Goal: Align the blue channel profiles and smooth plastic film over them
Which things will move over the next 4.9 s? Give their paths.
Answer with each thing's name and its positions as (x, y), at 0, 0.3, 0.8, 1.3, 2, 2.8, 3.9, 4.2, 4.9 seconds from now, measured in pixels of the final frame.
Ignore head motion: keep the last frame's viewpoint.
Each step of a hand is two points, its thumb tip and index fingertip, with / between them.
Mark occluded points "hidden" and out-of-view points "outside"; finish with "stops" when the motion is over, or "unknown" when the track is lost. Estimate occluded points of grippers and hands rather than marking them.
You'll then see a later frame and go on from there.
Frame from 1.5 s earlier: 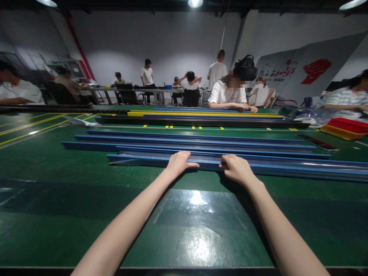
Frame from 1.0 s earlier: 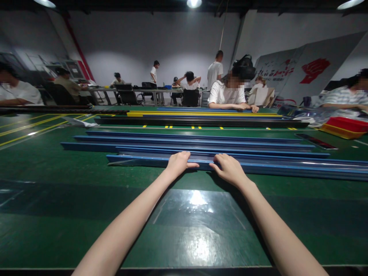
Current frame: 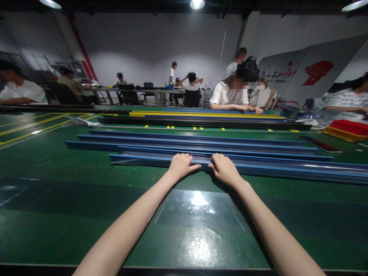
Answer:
left hand: (200, 166)/(190, 162) (200, 166)/(191, 162) (200, 166)/(192, 162) (200, 166)/(193, 162) (200, 166)/(193, 162) (200, 166)/(192, 161) (186, 164)/(184, 161) (180, 164)/(177, 161) (177, 164)/(178, 162)
right hand: (209, 165)/(211, 164) (209, 165)/(211, 167) (208, 165)/(208, 163) (208, 165)/(208, 162) (208, 165)/(208, 162) (208, 165)/(208, 162) (207, 163)/(209, 164) (199, 165)/(202, 164) (198, 163)/(201, 164)

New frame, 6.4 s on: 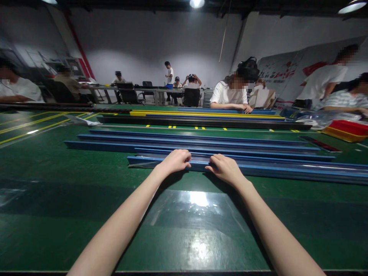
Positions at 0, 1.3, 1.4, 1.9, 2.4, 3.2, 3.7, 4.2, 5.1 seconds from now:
blue channel profile lined with clear film: (233, 165) (242, 165) stops
left hand: (190, 165)/(189, 164) (189, 165)/(188, 163) (189, 165)/(188, 163) (190, 166)/(188, 163) (188, 168)/(184, 163) (184, 166)/(178, 163) (184, 166)/(172, 162) (184, 166)/(173, 164) (185, 166)/(175, 164)
right hand: (207, 167)/(211, 165) (215, 165)/(218, 166) (214, 165)/(218, 166) (208, 166)/(211, 165) (205, 165)/(207, 166) stops

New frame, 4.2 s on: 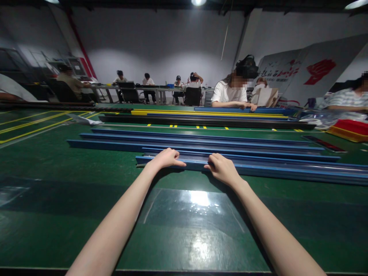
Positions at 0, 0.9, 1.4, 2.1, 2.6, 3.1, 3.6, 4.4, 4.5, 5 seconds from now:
blue channel profile lined with clear film: (244, 165) (244, 166) (244, 166) (245, 166) (245, 166) (242, 166) (239, 164) (236, 166) stops
left hand: (186, 165)/(174, 163) (186, 165)/(177, 163) (186, 165)/(179, 161) (186, 165)/(179, 161) (186, 166)/(181, 160) (183, 167)/(178, 162) (176, 164)/(173, 161) (174, 165)/(171, 163) (173, 165)/(171, 162) (166, 165)/(163, 163)
right hand: (206, 165)/(209, 165) (205, 166)/(208, 166) (205, 166)/(206, 164) (204, 166)/(205, 163) (205, 166)/(205, 163) (201, 165)/(202, 165) (191, 164)/(195, 163) (191, 165)/(194, 166) (192, 166)/(194, 166) (196, 167)/(197, 167)

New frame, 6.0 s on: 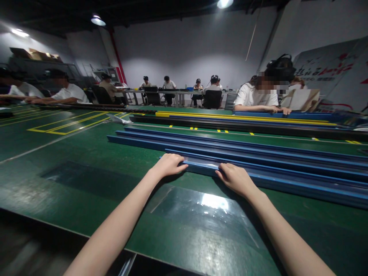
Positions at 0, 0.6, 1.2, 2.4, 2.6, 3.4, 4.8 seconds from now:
blue channel profile lined with clear film: (266, 177) (266, 177) (267, 177) (274, 177) (273, 178) (266, 177) (224, 167)
left hand: (187, 166)/(181, 166) (185, 167)/(181, 165) (185, 167)/(181, 165) (213, 176)/(207, 171) (224, 181)/(222, 171) (229, 179)/(222, 175) (200, 167)/(197, 164)
right hand: (217, 172)/(220, 173) (217, 171)/(220, 173) (217, 171)/(219, 173) (237, 175)/(239, 177) (248, 179)/(249, 180) (260, 180)/(258, 182) (242, 172)/(244, 173)

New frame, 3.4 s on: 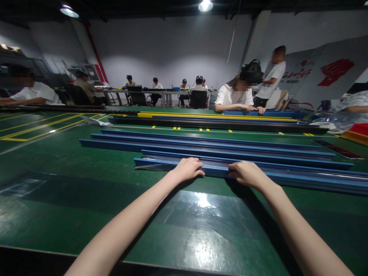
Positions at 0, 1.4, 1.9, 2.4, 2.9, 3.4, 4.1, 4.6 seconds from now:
blue channel profile lined with clear film: (236, 169) (201, 163) (189, 162) (181, 161) (174, 160) (167, 157) (161, 156) (166, 157)
left hand: (205, 174)/(199, 171) (178, 165)/(175, 162) (188, 166)/(186, 163) (174, 162)/(172, 161) (192, 164)/(195, 163) (188, 164)/(191, 164) (185, 159)/(183, 153) (182, 151)/(180, 149)
right hand: (232, 173)/(231, 174) (216, 166)/(219, 167) (202, 166)/(205, 166) (215, 166)/(222, 167) (204, 165)/(210, 165) (218, 167)/(221, 166) (226, 165)/(232, 168) (225, 157)/(227, 152)

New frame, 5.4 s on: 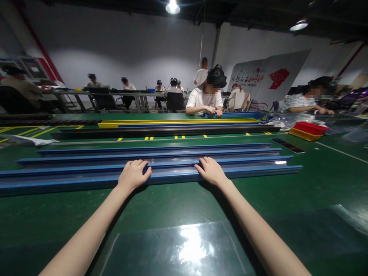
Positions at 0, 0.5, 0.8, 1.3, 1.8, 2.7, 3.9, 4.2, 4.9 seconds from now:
blue channel profile lined with clear film: (138, 175) (143, 164) (144, 162) stops
blue channel profile lined with clear film: (177, 159) (177, 152) stops
long blue channel profile: (176, 150) (177, 144) (177, 143) (177, 143) (178, 142) (181, 144) (179, 175) (174, 184) (177, 185)
left hand: (150, 168)/(149, 165) (148, 160)/(148, 157) (148, 156)/(146, 157) (149, 158)/(146, 160) (163, 145)/(163, 143) (172, 151)/(172, 141) (158, 187)/(162, 166) (152, 196)/(158, 172) (158, 197)/(163, 171)
right hand: (196, 166)/(200, 165) (192, 159)/(195, 158) (191, 157)/(195, 156) (194, 159)/(196, 159) (197, 146)/(197, 144) (197, 149)/(194, 141) (200, 180)/(200, 162) (193, 190)/(195, 172) (194, 192)/(194, 172)

